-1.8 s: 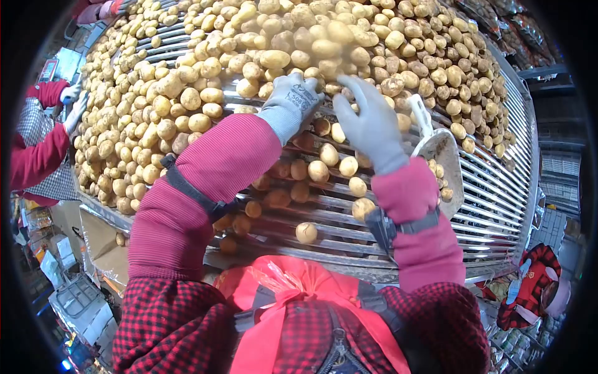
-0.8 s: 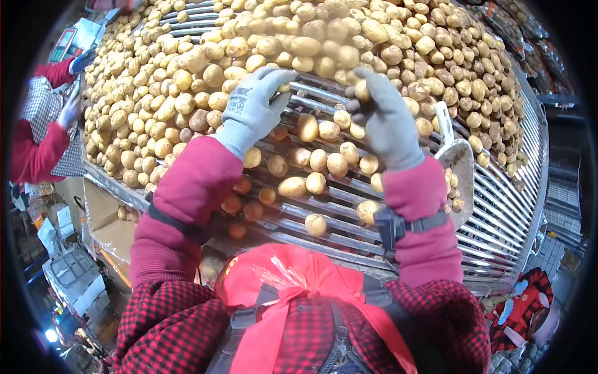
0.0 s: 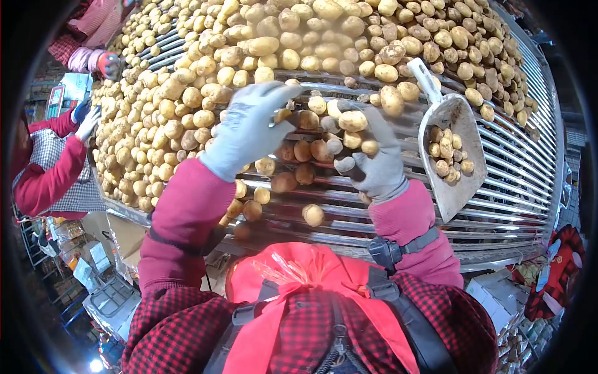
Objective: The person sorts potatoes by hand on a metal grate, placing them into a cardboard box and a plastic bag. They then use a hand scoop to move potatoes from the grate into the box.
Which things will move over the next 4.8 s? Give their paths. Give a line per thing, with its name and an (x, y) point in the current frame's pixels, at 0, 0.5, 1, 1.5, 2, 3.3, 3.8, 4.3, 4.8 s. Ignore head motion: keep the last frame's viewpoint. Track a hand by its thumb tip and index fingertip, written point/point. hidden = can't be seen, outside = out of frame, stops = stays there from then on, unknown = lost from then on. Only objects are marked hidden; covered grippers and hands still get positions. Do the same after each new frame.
handful of small potatoes: (355, 131) (365, 138) (393, 141) (472, 146) hidden hidden hidden hidden hidden
left hand: (284, 111)/(296, 78) (359, 142)/(376, 105) (358, 76)/(369, 56) (363, 78)/(374, 53) (341, 91)/(349, 86) (452, 127)/(463, 112) (289, 56)/(289, 28) (186, 61)/(168, 47) (181, 97)/(177, 81)
right hand: (370, 113)/(342, 104) (393, 123)/(362, 113) (417, 121)/(386, 107) (489, 144)/(493, 126) (368, 103)/(379, 84) (459, 131)/(464, 123) (378, 129)/(379, 106) (329, 132)/(325, 118) (331, 129)/(326, 115)

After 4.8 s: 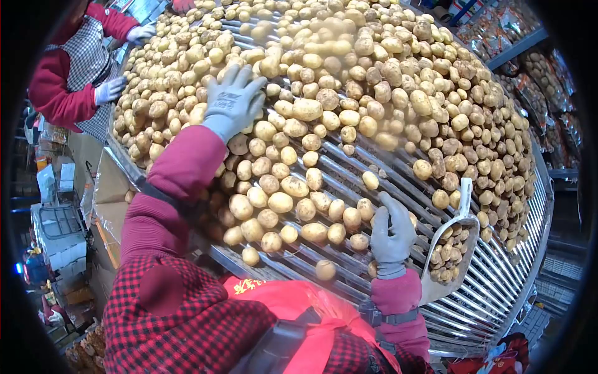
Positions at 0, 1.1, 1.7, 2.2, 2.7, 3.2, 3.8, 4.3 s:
handful of small potatoes: hidden hidden hidden (303, 167) (300, 167) (303, 169) (335, 183) (473, 269)
left hand: (258, 98)/(263, 80) (294, 90)/(300, 80) (256, 114)/(262, 97) (298, 145)/(299, 113) (222, 114)/(224, 93) (244, 101)/(251, 90) (336, 185)/(362, 161) (463, 198)/(492, 208)
right hand: (382, 211)/(384, 197) (318, 144)/(314, 125) (312, 147)/(312, 142) (319, 158)/(310, 139) (326, 146)/(290, 140) (336, 145)/(294, 137) (361, 156)/(332, 141) (487, 264)/(495, 249)

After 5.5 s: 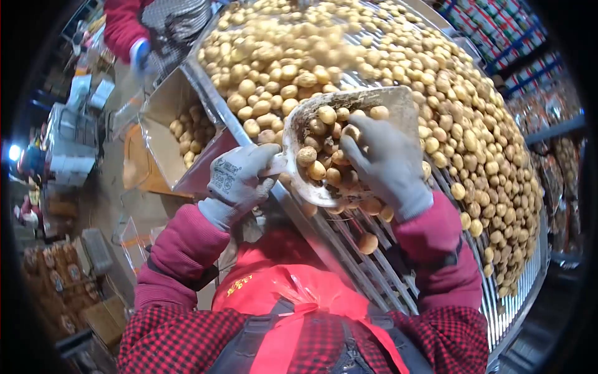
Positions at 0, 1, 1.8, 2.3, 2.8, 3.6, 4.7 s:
white plastic hand scoop: (344, 145) (289, 117) (108, 132) (120, 107) (115, 115) (466, 272) (446, 89)
left hand: (272, 174)/(278, 147) (257, 162)/(255, 141) (109, 178)/(105, 175) (107, 128)/(102, 130) (104, 156)/(103, 151) (402, 261)/(414, 260) (333, 65)/(336, 58)
right hand: (348, 139)/(354, 124) (296, 122)/(304, 121) (383, 101)/(392, 97) (381, 115)/(391, 104) (373, 112)/(382, 94) (470, 317)/(458, 322) (474, 118)/(468, 127)

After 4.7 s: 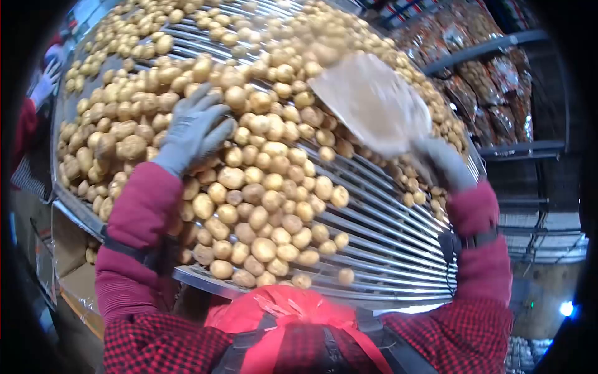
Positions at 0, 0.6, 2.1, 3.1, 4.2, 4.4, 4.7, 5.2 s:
white plastic hand scoop: (374, 103) (391, 184) (414, 242) (273, 16) (473, 225) (472, 211) (462, 214) (436, 175)
left hand: (227, 126)/(225, 110) (232, 128)/(232, 112) (229, 126)/(228, 106) (187, 67)/(200, 37) (395, 86)/(405, 72) (470, 151)/(472, 137) (462, 171)/(455, 161) (380, 126)/(380, 108)
right hand: (418, 141)/(412, 151) (416, 209)/(411, 217) (451, 270)/(450, 276) (270, 57)/(282, 62) (463, 235)/(460, 235) (457, 220)/(453, 220) (447, 222)/(442, 228) (418, 196)/(408, 205)

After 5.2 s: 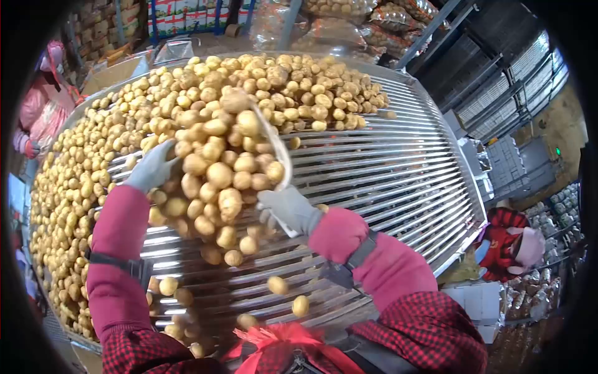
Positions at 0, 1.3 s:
white plastic hand scoop: (269, 150) (363, 113)
left hand: (176, 161)/(172, 143) (289, 99)/(283, 91)
right hand: (258, 194)/(260, 210) (354, 142)/(350, 149)

